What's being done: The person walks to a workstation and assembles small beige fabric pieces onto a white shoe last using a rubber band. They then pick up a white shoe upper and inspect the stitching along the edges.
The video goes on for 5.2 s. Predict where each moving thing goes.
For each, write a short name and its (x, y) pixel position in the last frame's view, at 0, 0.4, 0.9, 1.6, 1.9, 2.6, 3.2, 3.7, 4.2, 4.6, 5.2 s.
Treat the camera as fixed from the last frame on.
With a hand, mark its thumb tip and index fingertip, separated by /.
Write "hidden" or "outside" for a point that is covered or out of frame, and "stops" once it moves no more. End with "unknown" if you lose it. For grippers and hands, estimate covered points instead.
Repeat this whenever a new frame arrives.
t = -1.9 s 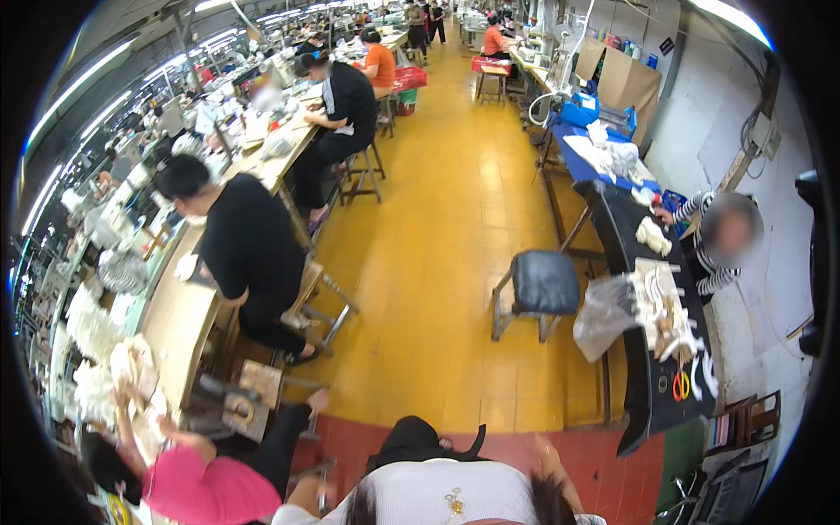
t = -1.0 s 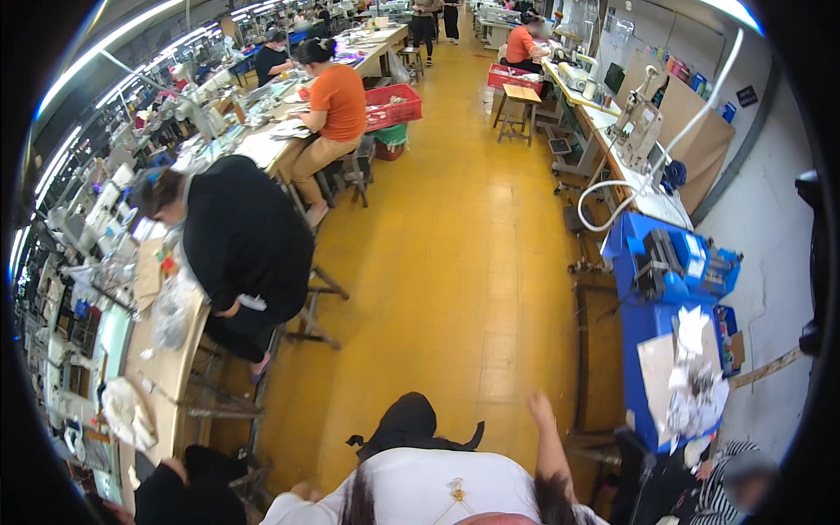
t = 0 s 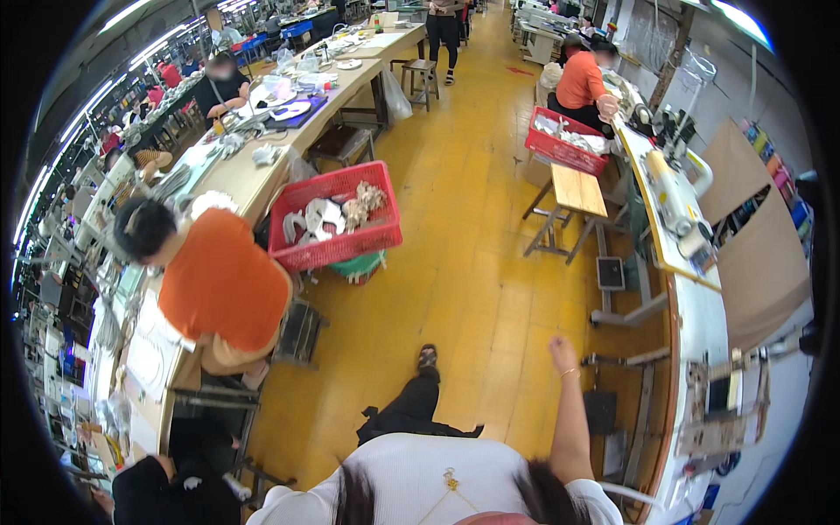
left hand: (317, 461)/(315, 462) (407, 200)/(405, 196) (393, 226)/(390, 233) (437, 90)/(433, 93) (442, 107)/(437, 114) (454, 47)/(450, 50) (420, 44)/(418, 48) (421, 50)/(419, 54) stops
right hand: (548, 348)/(548, 352) (510, 331)/(510, 338) (531, 158)/(533, 163) (521, 123)/(521, 128) (516, 78)/(515, 79) (511, 73)/(513, 75) (433, 37)/(432, 38) (414, 26)/(416, 26) stops

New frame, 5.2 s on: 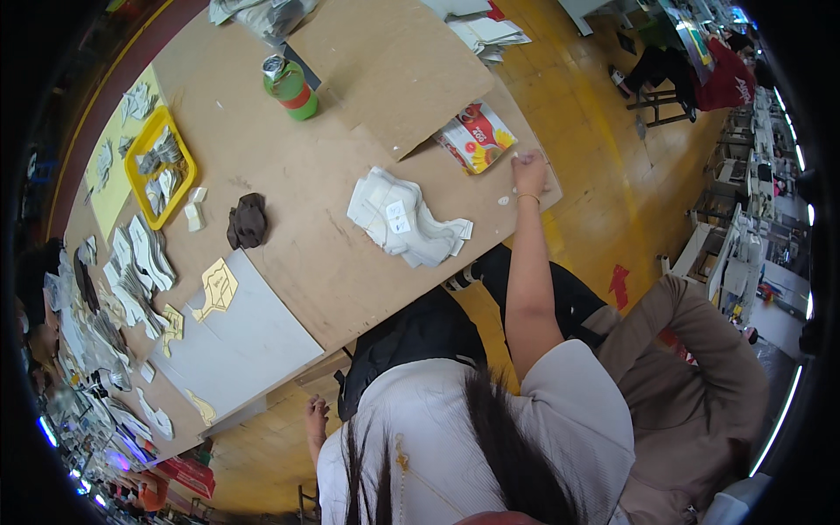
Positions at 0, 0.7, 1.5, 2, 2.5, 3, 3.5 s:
small white oval eyelet patch: (516, 156) (246, 261) outside outside outside outside outside
left hand: (321, 398)/(319, 392) (437, 458)/(441, 462) (416, 473)/(416, 469) (387, 490)/(389, 487) (300, 523)/(302, 520) outside (246, 524)/(249, 522)
right hand: (515, 157)/(521, 158) (235, 373)/(237, 354) outside outside outside outside outside

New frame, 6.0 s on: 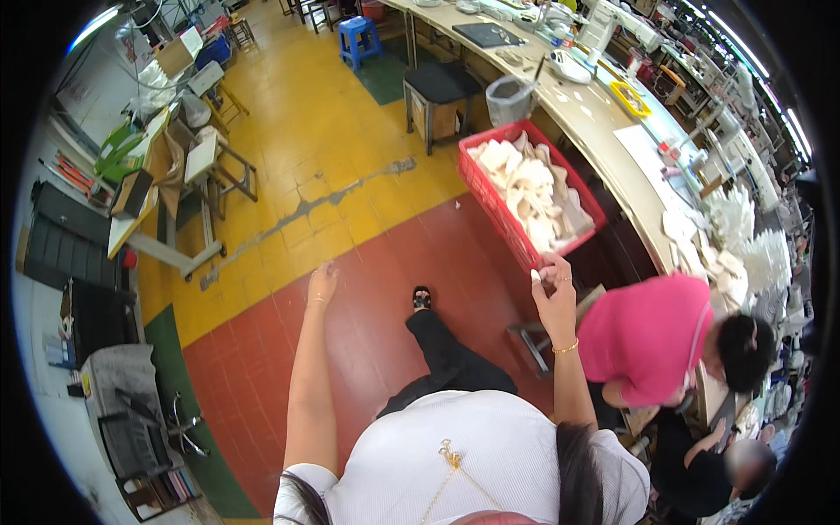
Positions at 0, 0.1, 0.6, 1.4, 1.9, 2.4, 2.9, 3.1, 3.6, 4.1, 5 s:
small white oval eyelet patch: (535, 274) (519, 228) (437, 71) (494, 45) (513, 42) (509, 39) (507, 30) stops
left hand: (340, 286)/(331, 277) (350, 246)/(345, 240) (308, 238)/(303, 244) (435, 50)/(441, 48) (480, 42)/(486, 35) (489, 45)/(496, 36) (489, 43)/(494, 35) stops
right hand: (535, 287)/(543, 262) (519, 232)/(528, 208) (440, 75)/(441, 58) (495, 45)/(499, 38) (514, 41)/(518, 37) (511, 40)/(512, 37) (503, 38)/(502, 35) (500, 40)/(499, 36) (510, 39)/(512, 38) (497, 40)/(503, 41) (507, 35)/(509, 38)

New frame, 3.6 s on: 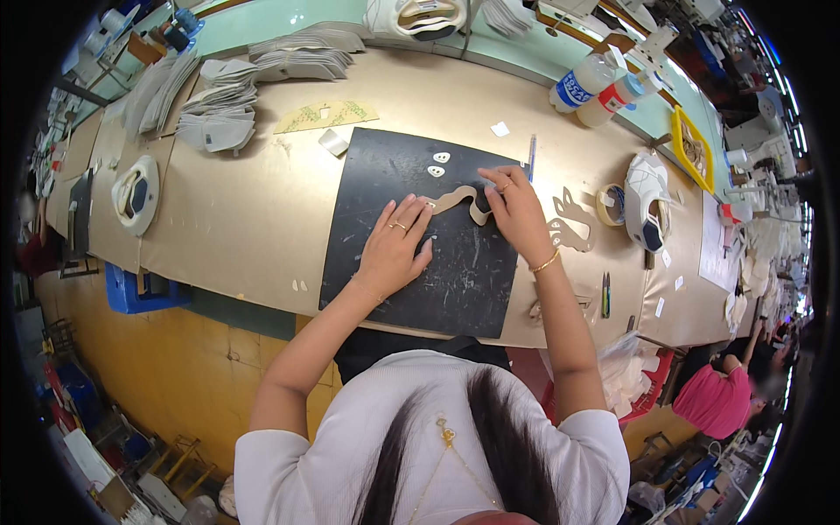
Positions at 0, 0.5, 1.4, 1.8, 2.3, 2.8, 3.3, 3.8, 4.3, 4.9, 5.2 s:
wavy beige fabric piece: (470, 199) (463, 215) (456, 199) (451, 202) (577, 277) (573, 284) (560, 290) (560, 290) hidden hidden hidden
wavy beige fabric piece: (572, 218) (572, 218) (572, 218) (572, 218) (572, 218) (572, 218) (574, 221) (567, 208) (459, 195) (444, 178) (442, 177)
left hand: (428, 243)/(427, 206) (438, 243)/(436, 208) (426, 211)/(427, 190) (433, 211)/(428, 199) (470, 248)/(482, 215) unknown
right hand: (484, 195)/(479, 177) (460, 231)/(471, 214) (473, 195)/(476, 192) (474, 198)/(475, 193) (587, 279)/(589, 269) (601, 288)/(594, 287) (577, 229)/(579, 220) (570, 211)/(571, 204) (460, 196)/(456, 190) (449, 176)/(447, 171) (447, 173)/(447, 171)

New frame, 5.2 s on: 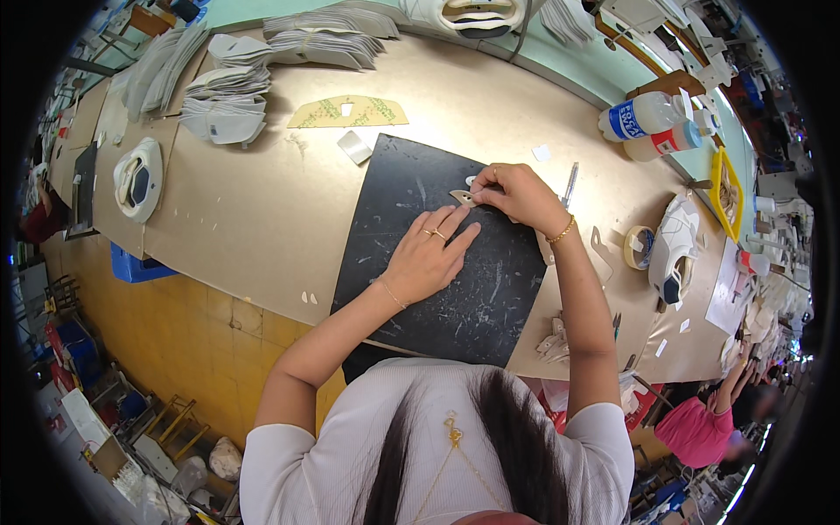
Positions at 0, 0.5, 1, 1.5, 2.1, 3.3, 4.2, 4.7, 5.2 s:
small white oval eyelet patch: (465, 197) (465, 197) (465, 197) (465, 197) hidden hidden hidden hidden (597, 341)
wavy beige fabric piece: (474, 201) (474, 201) (475, 201) (476, 199) (472, 195) (468, 187) (484, 204) (559, 275) (581, 328)
left hand: (459, 253)/(475, 225) (461, 254)/(476, 224) (462, 242)/(471, 226) (459, 242)/(467, 229) (454, 242)/(462, 227) (452, 229)/(460, 213) (458, 237)/(465, 211) (440, 234)/(441, 197) (445, 235)/(449, 198)
right hand: (479, 195)/(479, 190) (479, 196)/(479, 192) (480, 195)/(482, 188) (481, 194)/(477, 183) (481, 207)/(474, 198) (482, 206)/(464, 190) (502, 220)/(502, 206) (583, 288)/(587, 281) (594, 343)/(597, 336)

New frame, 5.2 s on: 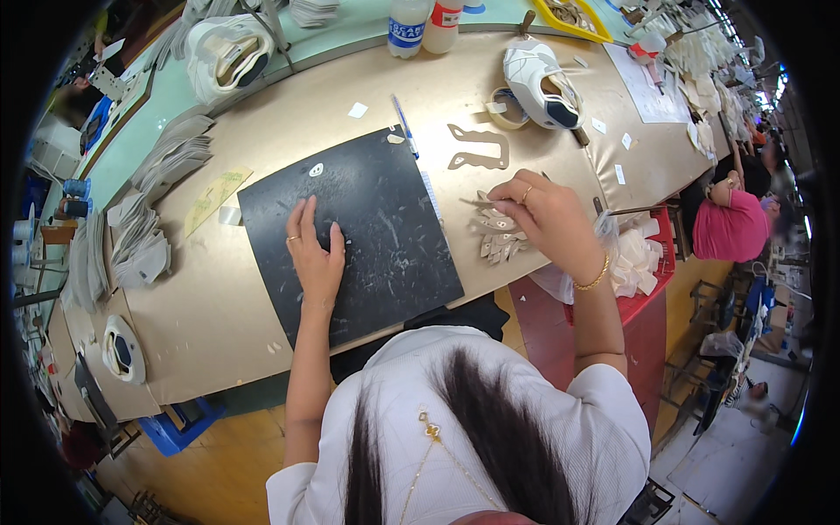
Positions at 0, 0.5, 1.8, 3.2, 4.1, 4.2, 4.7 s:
wavy beige fabric piece: (480, 147) (480, 147) (483, 152) (331, 212) (332, 190) (326, 187) (317, 171)
left hand: (333, 227)/(312, 198) (336, 227)/(317, 199) (345, 183)/(316, 164) (366, 216)/(353, 203) (346, 215)/(339, 206) (347, 218)/(340, 207) (358, 215)/(349, 194)
right hand: (499, 205)/(498, 197) (548, 207)/(550, 198) (477, 130)/(482, 117) (367, 219)/(353, 210) (360, 192)/(359, 189) (352, 185)/(351, 182) (335, 168)/(335, 168)

